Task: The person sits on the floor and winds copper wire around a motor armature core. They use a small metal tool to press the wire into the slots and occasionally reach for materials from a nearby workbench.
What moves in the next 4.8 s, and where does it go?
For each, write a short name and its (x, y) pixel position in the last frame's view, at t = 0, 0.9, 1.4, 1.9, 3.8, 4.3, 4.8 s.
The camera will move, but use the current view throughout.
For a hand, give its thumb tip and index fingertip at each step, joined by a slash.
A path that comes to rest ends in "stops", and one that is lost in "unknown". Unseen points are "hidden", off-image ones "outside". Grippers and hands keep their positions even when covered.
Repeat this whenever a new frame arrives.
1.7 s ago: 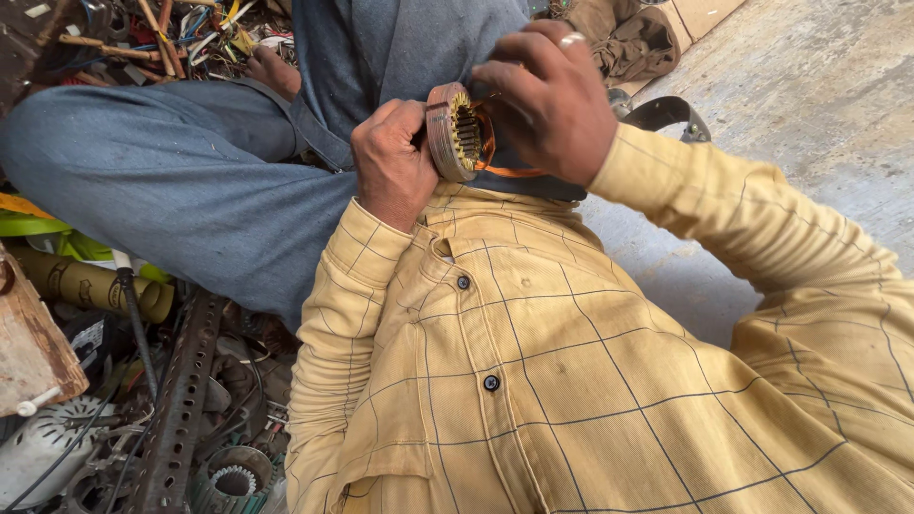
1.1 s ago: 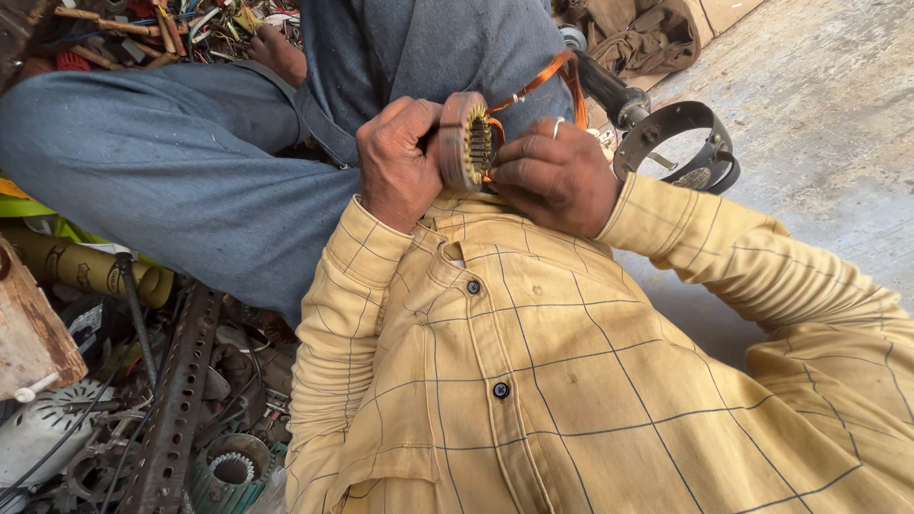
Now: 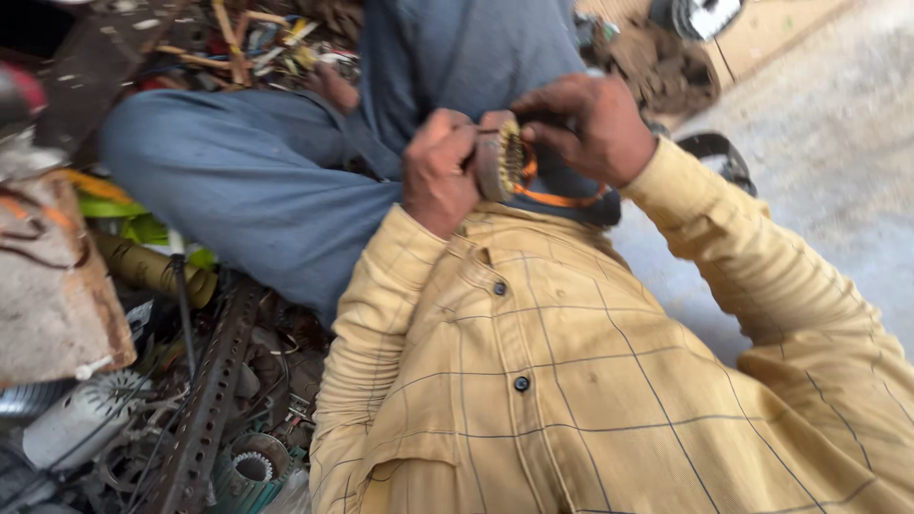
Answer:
slotted motor core with copper coil: (498, 156) (502, 175) (516, 176) (509, 172) (503, 167) (508, 163) (502, 172)
left hand: (486, 147)/(474, 143) (361, 110)/(328, 73) unknown
right hand: (527, 136)/(519, 110) (517, 161)/(480, 124) (537, 158)/(495, 123) (527, 158)/(487, 121) (523, 154)/(484, 116) (530, 151)/(488, 118) (528, 158)/(484, 120)

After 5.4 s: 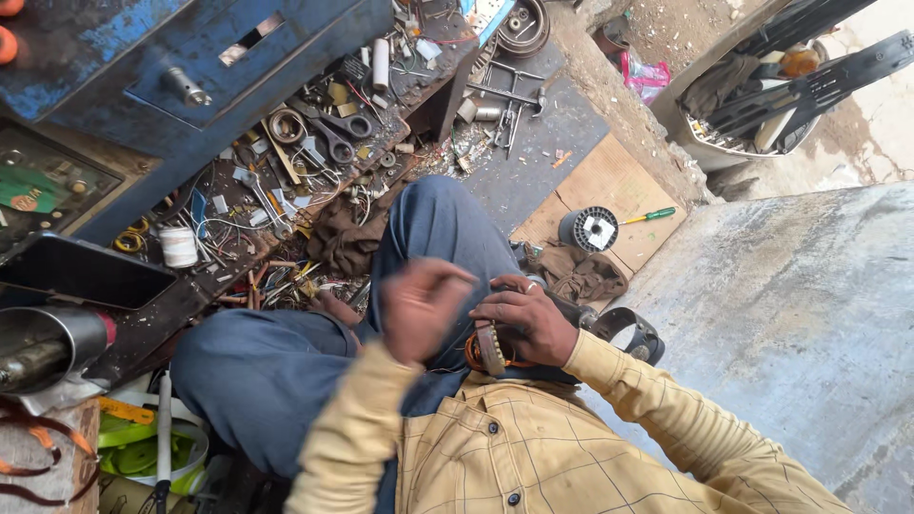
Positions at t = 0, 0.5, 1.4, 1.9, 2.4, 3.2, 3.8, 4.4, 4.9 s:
left hand: (462, 284)/(462, 279) (517, 289)/(516, 280) (515, 292)/(510, 286) (517, 295)/(510, 290) (516, 296)/(511, 292) (514, 297)/(511, 292) (511, 292)/(508, 289) (495, 286)/(498, 279) (516, 295)/(514, 285)
right hand: (505, 335)/(479, 315) (527, 305)/(516, 270) (525, 299)/(521, 279) (523, 301)/(520, 287) (522, 303)/(520, 293) (520, 303)/(520, 294) (524, 302)/(524, 287) (525, 329)/(520, 312) (527, 299)/(521, 285)

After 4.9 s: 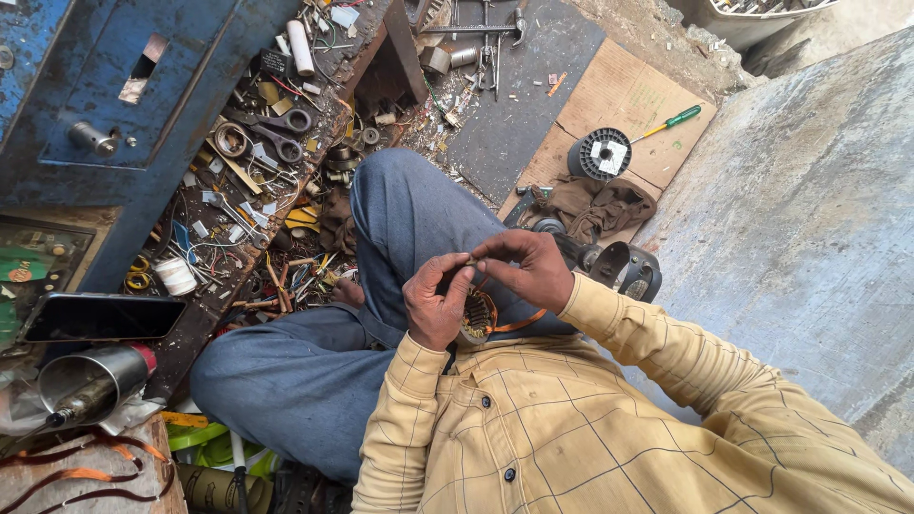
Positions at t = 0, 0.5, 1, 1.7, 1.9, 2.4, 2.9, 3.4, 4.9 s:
left hand: (468, 268)/(464, 259) (466, 272)/(458, 256) (463, 269)/(455, 255) (466, 275)/(458, 259) (463, 273)/(453, 255) (461, 273)/(454, 257) (459, 270)/(450, 254) (452, 268)/(444, 250) (475, 355)/(445, 287)
right hand: (485, 267)/(477, 254) (477, 271)/(472, 260) (475, 272)/(475, 263) (474, 275)/(467, 253) (474, 275)/(463, 261) (473, 277)/(464, 263) (476, 274)/(468, 260) (474, 291)/(464, 278) (481, 294)/(467, 283)

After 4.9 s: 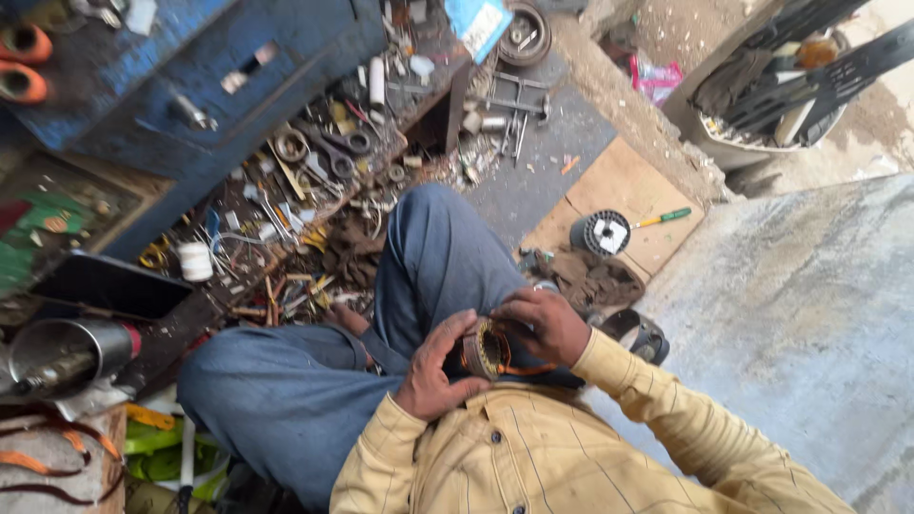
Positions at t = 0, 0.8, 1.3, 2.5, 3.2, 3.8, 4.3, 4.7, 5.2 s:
slotted motor core with copper coil: (484, 348) (483, 347) (484, 345) (476, 320) (476, 319) (479, 320) (479, 322) (478, 321) (477, 329)
left hand: (489, 387)/(472, 314) (490, 387)/(473, 313) (490, 386)/(472, 312) (481, 352)/(462, 288) (484, 353)/(466, 291) (481, 355)/(467, 290) (483, 357)/(469, 291) (488, 357)/(468, 309) (491, 359)/(472, 310)
right hand: (505, 328)/(494, 315) (507, 333)/(494, 322) (508, 328)/(495, 318) (502, 315)/(495, 301) (504, 315)/(493, 304) (504, 306)/(502, 299) (496, 310)/(500, 303) stops

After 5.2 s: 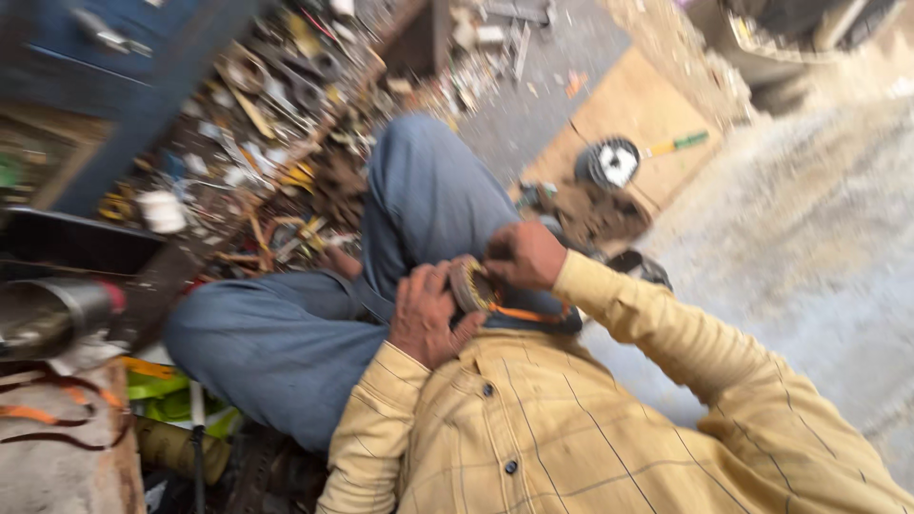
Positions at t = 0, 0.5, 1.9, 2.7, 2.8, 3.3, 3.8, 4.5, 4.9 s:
slotted motor core with copper coil: (473, 286) (476, 293) (457, 241) (471, 246) (471, 245) (477, 238) stops
left hand: (486, 317)/(467, 267) (493, 333)/(467, 256) (442, 271)/(441, 262) (439, 264)/(438, 263) (440, 264)/(436, 263) (443, 264)/(451, 255) (450, 261)/(452, 261) (464, 272)/(453, 261) (448, 253)/(441, 253)
right hand: (488, 268)/(490, 259) (491, 271)/(494, 260) (476, 263)/(473, 218) (484, 280)/(477, 268) (484, 280)/(477, 268) (486, 279)/(486, 259) (486, 279)/(485, 257) (491, 272)/(485, 258) (495, 270)/(496, 261)

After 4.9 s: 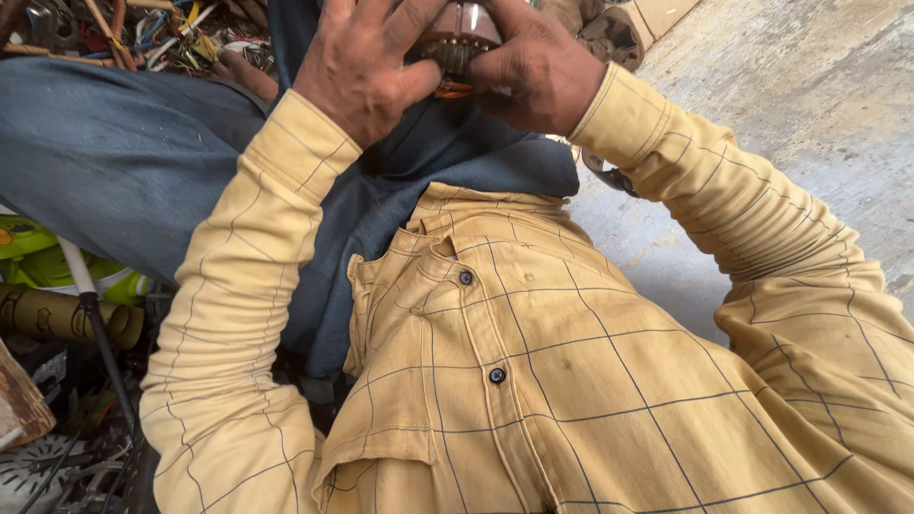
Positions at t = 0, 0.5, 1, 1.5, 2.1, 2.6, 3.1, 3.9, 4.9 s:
slotted motor core with copper coil: (458, 43) (455, 38) (454, 42) (464, 42) (450, 30) (486, 51) (464, 41) (486, 27) (487, 16)
left hand: (417, 74)/(406, 72) (420, 70)/(409, 68) (429, 57)/(433, 35) (428, 58)/(424, 57) (436, 51)/(453, 23) (469, 69)/(488, 49) (436, 60)/(429, 61) (449, 89)/(449, 65) (452, 70)/(449, 48)
right hand: (483, 108)/(487, 94) (473, 106)/(451, 84) outside outside outside outside outside (489, 95)/(484, 75) (467, 90)/(469, 79)

